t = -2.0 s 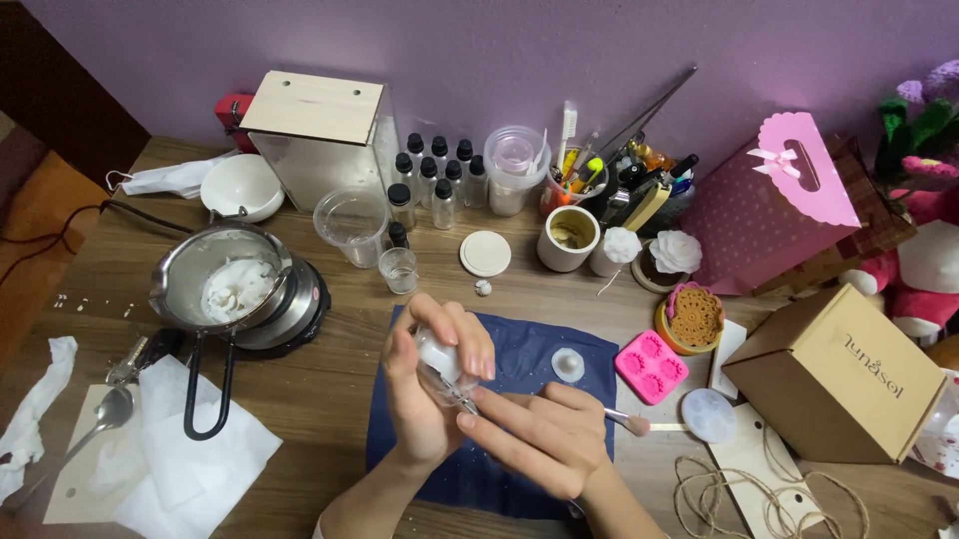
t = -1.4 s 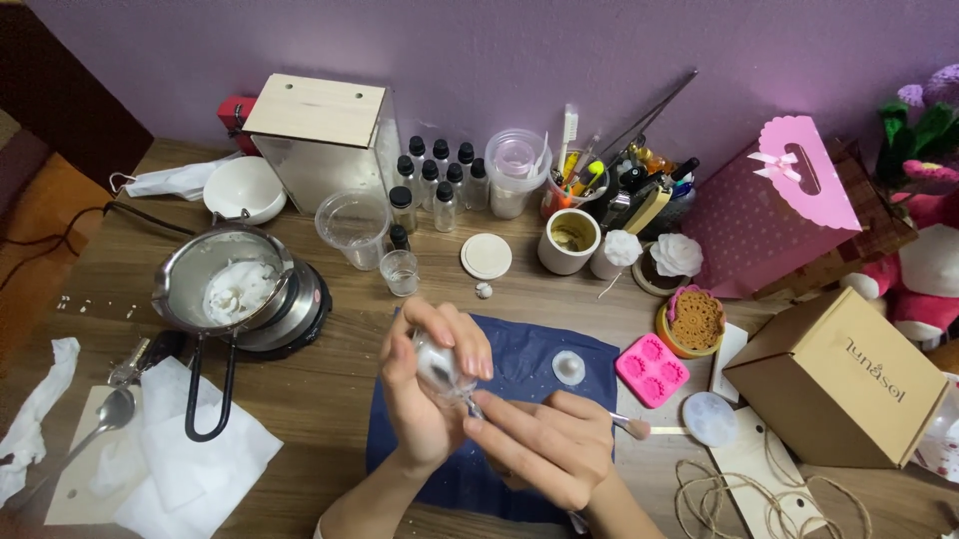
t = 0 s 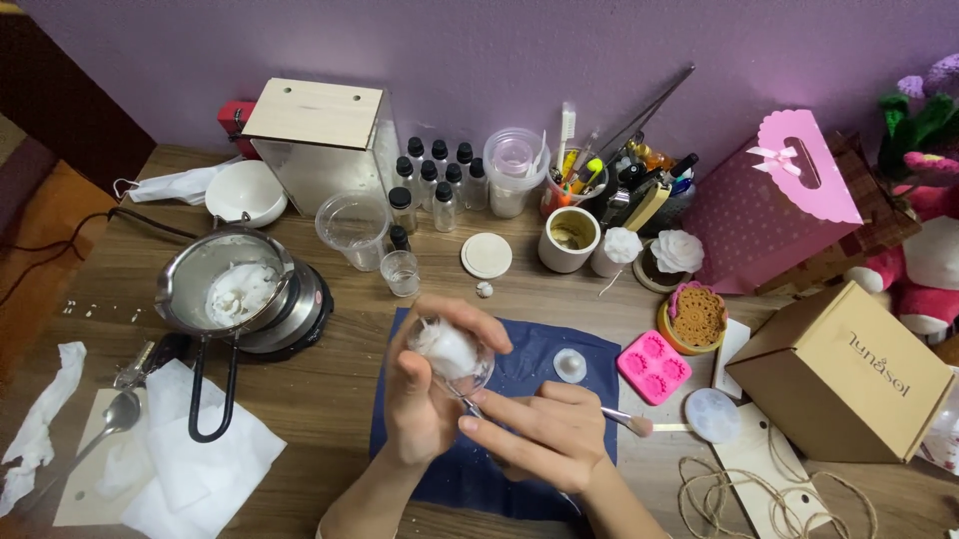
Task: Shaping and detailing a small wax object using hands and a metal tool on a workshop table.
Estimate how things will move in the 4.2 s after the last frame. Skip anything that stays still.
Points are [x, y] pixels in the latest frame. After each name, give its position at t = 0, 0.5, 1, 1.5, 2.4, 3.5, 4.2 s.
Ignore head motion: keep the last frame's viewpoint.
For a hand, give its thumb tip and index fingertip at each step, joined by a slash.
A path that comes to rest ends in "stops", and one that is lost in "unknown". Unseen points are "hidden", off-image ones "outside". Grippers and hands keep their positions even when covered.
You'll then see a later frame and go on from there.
small clear cup with white wax: [453, 355] [473, 336] [454, 340] [463, 334] [451, 324] [440, 372] [442, 389]
thin metal sculpting tool: [517, 452] [530, 436] [512, 446] [523, 427] [506, 431] [496, 459] [498, 479]
left hand: [408, 360]/[471, 331] [432, 324]/[486, 299] [391, 342]/[474, 304] [422, 326]/[476, 293] [419, 335]/[444, 266] [401, 407]/[480, 377] [417, 362]/[482, 389]
right hand: [493, 434]/[466, 420] [514, 428]/[486, 397] [498, 437]/[469, 406] [512, 434]/[483, 404] [488, 421]/[464, 399] [487, 456]/[434, 437] [471, 482]/[449, 449]

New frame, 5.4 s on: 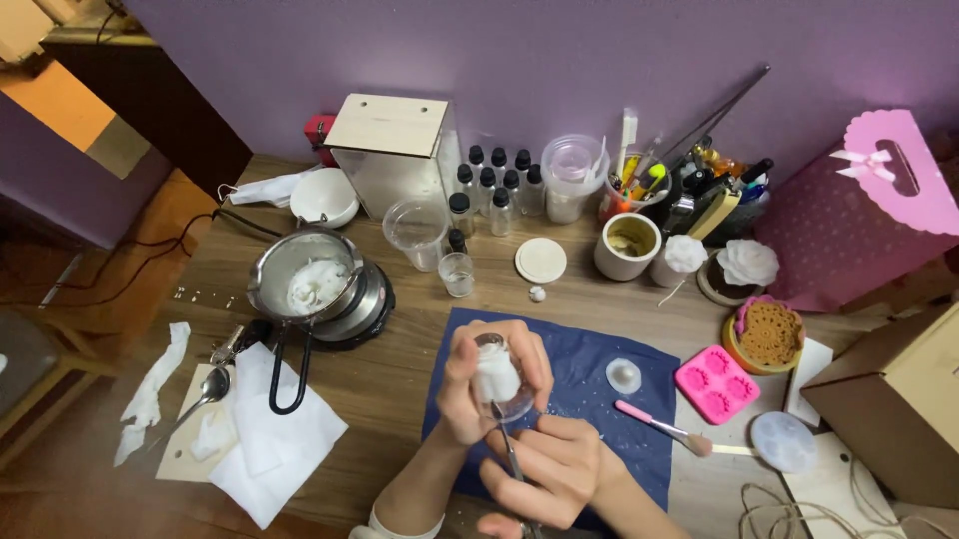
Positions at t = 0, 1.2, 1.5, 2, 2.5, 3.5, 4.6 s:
small clear cup with white wax: [498, 376] [519, 392] [505, 379] [498, 384] [514, 392] [510, 394] [527, 389]
thin metal sculpting tool: [518, 479] [578, 481] [551, 484] [543, 486] [552, 486] stops
left hand: [472, 338]/[536, 385] [490, 415]/[573, 361] [477, 369]/[558, 368] [473, 376]/[540, 369] [485, 392]/[554, 375] [476, 386]/[540, 384] [503, 378]/[562, 372]
right hand: [485, 530]/[489, 463] [552, 458]/[550, 457] [529, 490]/[517, 459] [521, 480]/[506, 449] [524, 465]/[512, 446] [529, 473]/[509, 440] [532, 471]/[517, 440]

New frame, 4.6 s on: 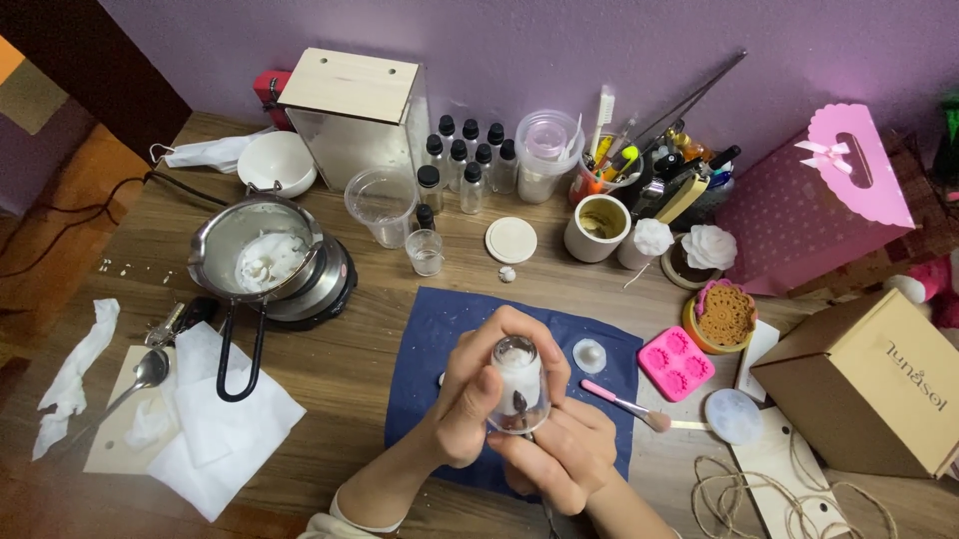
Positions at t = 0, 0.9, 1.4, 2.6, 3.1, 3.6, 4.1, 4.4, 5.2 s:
small clear cup with white wax: [517, 383] [517, 366] [518, 371] [513, 367] [531, 374] [528, 376] [519, 374] [529, 382] [536, 372]
thin metal sculpting tool: [539, 475] [545, 472] [546, 464] [544, 458] [542, 462] [544, 466] [536, 481] [539, 479] [556, 457]
left hand: [494, 373]/[552, 363] [517, 377]/[553, 346] [473, 374]/[557, 350] [482, 341]/[545, 350] [510, 363]/[565, 357] [499, 360]/[560, 358] [489, 358]/[552, 356] [502, 371]/[571, 367] [517, 356]/[552, 356]
right hand: [514, 464]/[497, 432] [520, 446]/[502, 426] [532, 453]/[509, 424] [526, 436]/[502, 416] [521, 445]/[504, 425] [532, 448]/[500, 424] [510, 463]/[492, 433] [515, 464]/[497, 432] [529, 434]/[509, 408]

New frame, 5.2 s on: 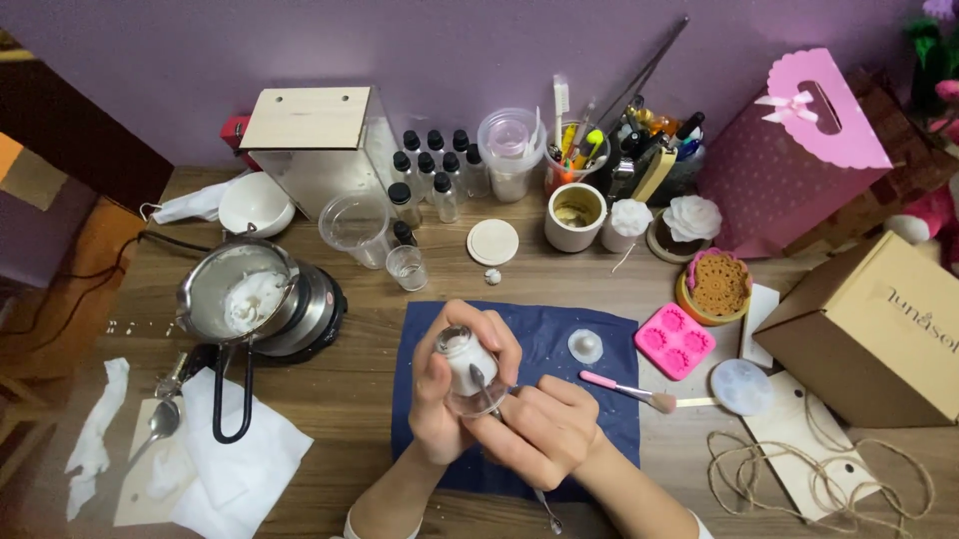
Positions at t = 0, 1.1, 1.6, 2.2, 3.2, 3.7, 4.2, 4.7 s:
small clear cup with white wax: [469, 370] [466, 373] [454, 374] [468, 383] [462, 378] [467, 384] [443, 384] [454, 386]
thin metal sculpting tool: [515, 449] [517, 458] [514, 455] [516, 460] [518, 459] [518, 464] [505, 479] [514, 465]
left hand: [441, 357]/[490, 352] [436, 355]/[488, 355] [411, 368]/[474, 347] [423, 361]/[498, 359] [418, 373]/[496, 354] [425, 366]/[496, 360] [400, 368]/[468, 370] [419, 363]/[476, 374]
right hand: [485, 430]/[466, 407] [496, 465]/[472, 418] [488, 449]/[467, 419] [492, 462]/[479, 426] [491, 445]/[472, 420] [501, 458]/[472, 427] [471, 477]/[458, 439] [489, 450]/[471, 428]

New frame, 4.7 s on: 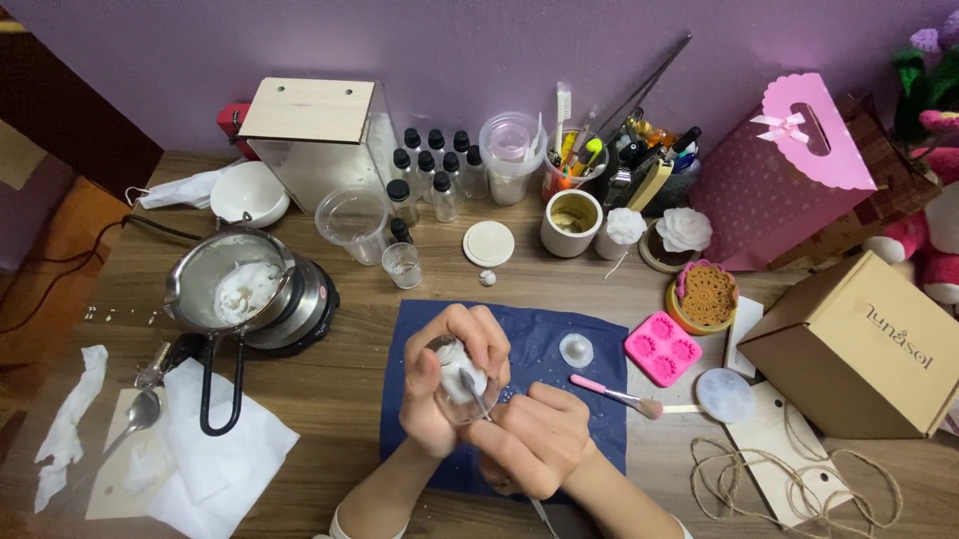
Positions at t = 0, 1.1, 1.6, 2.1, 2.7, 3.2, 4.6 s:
small clear cup with white wax: [462, 380] [465, 372] [442, 370] [451, 378] [452, 381] [429, 373] [432, 379]
thin metal sculpting tool: [514, 461] [531, 455] [510, 453] [519, 455] [536, 446] [519, 439] [518, 451]
left hand: [430, 355]/[481, 369] [423, 349]/[472, 345] [399, 328]/[457, 351] [424, 351]/[470, 366] [434, 339]/[464, 364] [419, 326]/[447, 362] [405, 314]/[447, 377]
right hand: [490, 446]/[472, 423] [507, 459]/[476, 427] [490, 454]/[461, 431] [493, 451]/[464, 426] [499, 416]/[516, 421] [484, 428]/[505, 430] [476, 407]/[500, 429]

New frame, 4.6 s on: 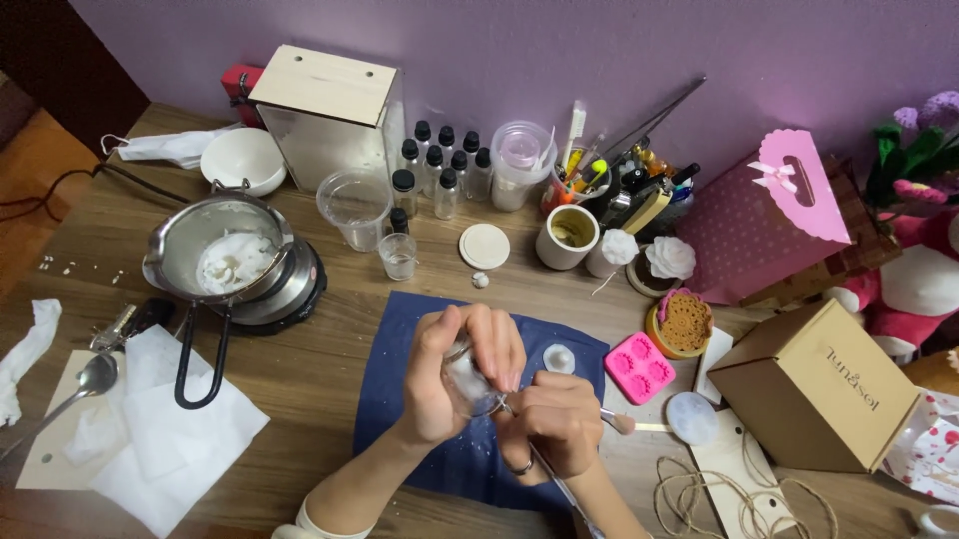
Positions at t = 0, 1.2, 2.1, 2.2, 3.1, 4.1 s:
small clear cup with white wax: [472, 377] [468, 375] [469, 383] [470, 383] [450, 292] [448, 302]
thin metal sculpting tool: [539, 457] [525, 461] [536, 466] [537, 464] [558, 427] hidden
left hand: [453, 310]/[485, 377] [414, 303]/[479, 357] [428, 284]/[482, 371] [429, 281]/[482, 369] [427, 240]/[450, 267] [442, 255]/[439, 280]
right hand: [502, 410]/[520, 434] [499, 430]/[493, 441] [507, 440]/[489, 433] [507, 443]/[488, 432] [534, 372]/[507, 378] outside

